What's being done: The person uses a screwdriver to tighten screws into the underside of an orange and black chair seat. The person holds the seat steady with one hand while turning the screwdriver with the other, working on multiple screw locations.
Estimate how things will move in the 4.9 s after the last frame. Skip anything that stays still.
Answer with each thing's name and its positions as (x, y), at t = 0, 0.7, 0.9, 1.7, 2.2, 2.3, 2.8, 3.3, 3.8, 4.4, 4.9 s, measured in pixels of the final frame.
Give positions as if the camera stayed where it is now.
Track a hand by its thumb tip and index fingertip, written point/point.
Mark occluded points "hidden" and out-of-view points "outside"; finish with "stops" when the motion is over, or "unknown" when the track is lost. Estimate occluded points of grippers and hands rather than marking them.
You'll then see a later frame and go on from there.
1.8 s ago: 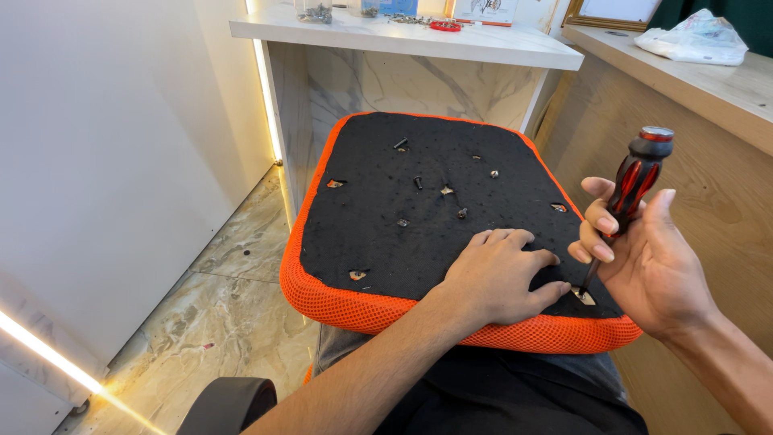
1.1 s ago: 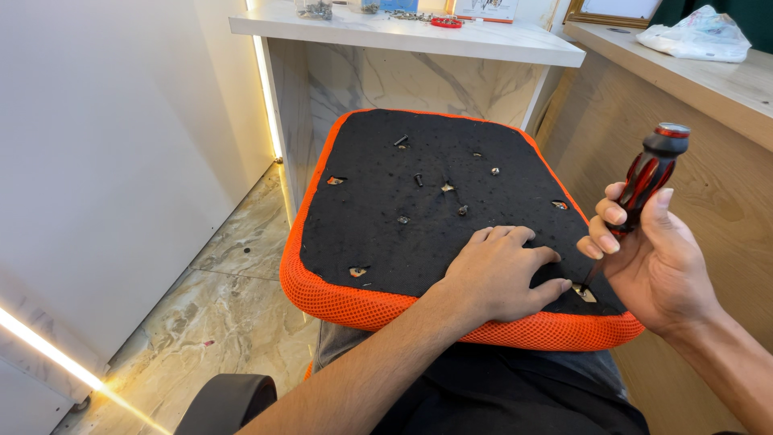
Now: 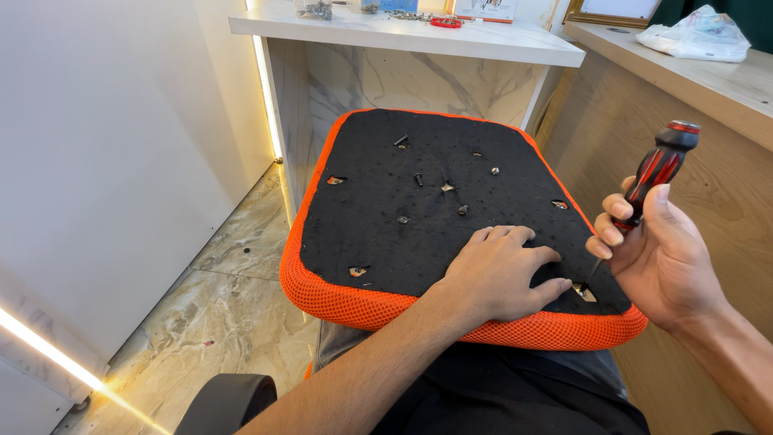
right hand: (666, 177)/(627, 187) (658, 188)/(613, 184) (658, 192)/(626, 189) (664, 187)/(612, 173) (645, 199)/(613, 186) (640, 214)/(606, 176) (649, 191)/(635, 192) (651, 193)/(620, 191) (677, 181)/(633, 192) (670, 192)/(619, 191) (666, 192)/(618, 188)

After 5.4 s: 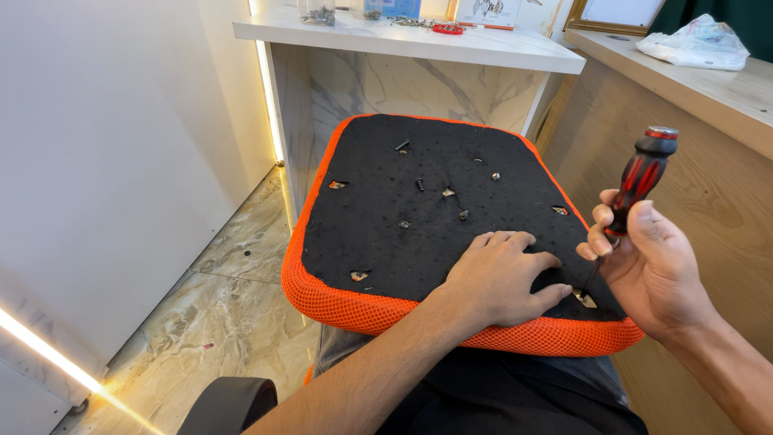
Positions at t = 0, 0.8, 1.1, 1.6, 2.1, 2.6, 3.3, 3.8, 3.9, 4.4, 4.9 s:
red and black screwdriver: (628, 199) (644, 203) (653, 209) (651, 206) (654, 206) (645, 202) (643, 202) (657, 202) (665, 199) (649, 202) (643, 202)
left hand: (567, 297)/(551, 268) (566, 296)/(552, 267) (565, 296)/(551, 269) (565, 296)/(552, 269) (566, 296)/(552, 267) (565, 295)/(553, 268) (565, 296)/(552, 268) (565, 296)/(555, 269) (564, 296)/(555, 271) (569, 300)/(569, 286) (573, 307)/(569, 298)
right hand: (648, 201)/(607, 194) (686, 188)/(626, 196) (685, 192)/(627, 200) (671, 191)/(630, 205) (660, 192)/(624, 198) (669, 185)/(624, 205) (658, 231)/(632, 195) (695, 189)/(649, 198) (700, 190)/(653, 194) (682, 190)/(634, 190) (673, 194)/(623, 185)

